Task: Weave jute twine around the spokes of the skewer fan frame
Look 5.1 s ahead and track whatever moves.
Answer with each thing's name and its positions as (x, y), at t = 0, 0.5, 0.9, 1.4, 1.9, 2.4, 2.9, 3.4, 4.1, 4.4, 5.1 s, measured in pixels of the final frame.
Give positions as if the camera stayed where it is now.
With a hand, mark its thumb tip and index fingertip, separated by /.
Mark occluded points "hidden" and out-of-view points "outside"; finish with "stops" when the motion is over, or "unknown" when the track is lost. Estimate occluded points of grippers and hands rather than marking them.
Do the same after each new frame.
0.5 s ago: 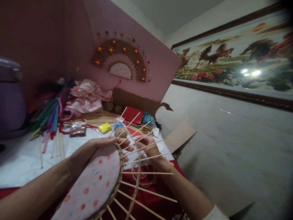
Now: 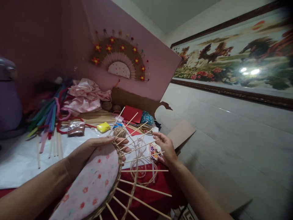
floral patterned hot glue gun: (155, 153) (155, 153) (158, 154) (160, 151) (162, 146) (175, 138) (175, 148) (155, 154) stops
jute twine strand: (139, 157) (141, 163) stops

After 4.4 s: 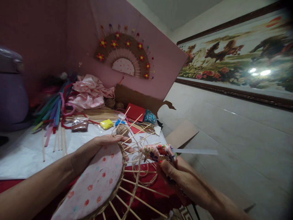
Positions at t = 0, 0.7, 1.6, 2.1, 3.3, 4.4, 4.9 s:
floral patterned hot glue gun: (162, 153) (162, 154) (165, 149) (178, 144) (169, 152) stops
jute twine strand: (141, 166) (141, 166) (141, 166) (141, 166) (143, 151) (141, 149) (141, 149)
left hand: (121, 138)/(129, 141) (121, 138)/(130, 141) (122, 138)/(130, 141) (119, 133)/(128, 135) (120, 134)/(131, 138) (122, 137)/(131, 140) (122, 138)/(131, 141)
right hand: (164, 163)/(167, 174) (164, 163)/(166, 174) (170, 157)/(162, 169) (176, 147)/(174, 143) (143, 153)/(137, 140) (140, 144)/(142, 145) (139, 145)/(142, 146)

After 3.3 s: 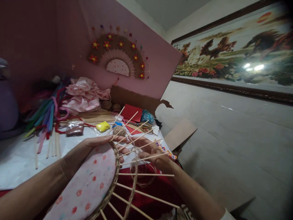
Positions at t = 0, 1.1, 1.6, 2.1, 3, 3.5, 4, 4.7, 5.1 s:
semicircular skewer fan frame with floral fabric center: (105, 179) (105, 181) (105, 182) (105, 182) (103, 184) (102, 184) (103, 183) (102, 173) (102, 169)
jute twine strand: (137, 153) (135, 150) (135, 150) (135, 151) (136, 154) (135, 153) (135, 153) (131, 146) (129, 142)
left hand: (114, 136)/(126, 139) (116, 139)/(126, 142) (116, 140)/(127, 142) (117, 140)/(127, 143) (111, 135)/(129, 138) (112, 136)/(127, 140) (112, 135)/(129, 138) (108, 131)/(124, 129) (107, 129)/(122, 128)
right hand: (138, 155)/(132, 141) (135, 145)/(138, 146) (135, 146)/(138, 147) (134, 145)/(138, 146) (134, 146)/(137, 149) (133, 146)/(137, 149) (132, 147)/(136, 150) (127, 139)/(130, 142) (125, 139)/(129, 140)

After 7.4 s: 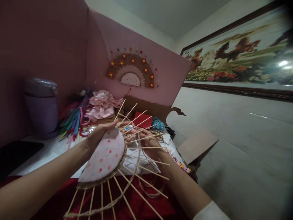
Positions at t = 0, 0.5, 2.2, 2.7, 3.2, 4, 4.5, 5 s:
semicircular skewer fan frame with floral fabric center: (114, 162) (119, 152) (120, 158) (120, 158) (120, 158) (117, 159) (108, 151) (109, 153)
jute twine strand: (139, 139) (141, 138) (140, 142) (141, 142) (141, 142) (139, 140) (140, 138) (151, 136)
left hand: (120, 123)/(126, 127) (128, 121)/(137, 121) (125, 126)/(134, 126) (125, 126)/(134, 127) (125, 127)/(133, 126) (125, 127)/(133, 126) (117, 122)/(123, 120) (121, 126)/(129, 125)

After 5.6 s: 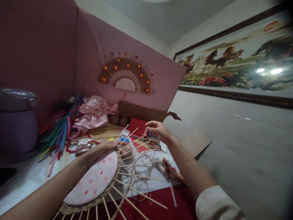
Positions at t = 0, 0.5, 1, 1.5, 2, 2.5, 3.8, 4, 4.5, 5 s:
semicircular skewer fan frame with floral fabric center: (104, 182) (107, 183) (107, 186) (107, 188) (107, 188) (107, 187) (106, 189) (105, 190) (104, 189) (105, 187)
jute twine strand: (146, 147) (135, 150) (134, 147) (135, 149) (134, 148) (134, 148) (139, 152) (146, 160) (144, 174) (144, 174)
left hand: (119, 146)/(128, 142) (122, 144)/(130, 142) (123, 149)/(130, 146) (122, 155)/(132, 146) (122, 155)/(130, 146) (122, 154)/(131, 146) (122, 153)/(131, 145) stops
right hand: (147, 129)/(147, 126) (128, 141)/(129, 141) (125, 138)/(128, 137) (126, 138)/(128, 137) (126, 137)/(127, 136) (128, 137)/(127, 137) (143, 138)/(142, 138) (156, 135)/(155, 137) (179, 176)/(174, 164) (178, 178)/(174, 171)

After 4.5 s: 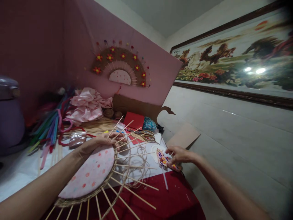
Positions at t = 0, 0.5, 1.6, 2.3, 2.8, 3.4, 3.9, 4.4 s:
floral patterned hot glue gun: (166, 161) (164, 160) (163, 156) (162, 155) (162, 152) (164, 160) (164, 160) (166, 153)
left hand: (116, 143)/(125, 136) (115, 143)/(123, 136) (117, 144)/(124, 138) (118, 146)/(127, 139) stops
right hand: (170, 164)/(166, 154) (169, 166)/(167, 160) (169, 163)/(166, 157) (170, 159)/(163, 153) (167, 157)/(163, 151) (169, 166)/(166, 159) (171, 168)/(161, 157) (169, 160)/(164, 155)

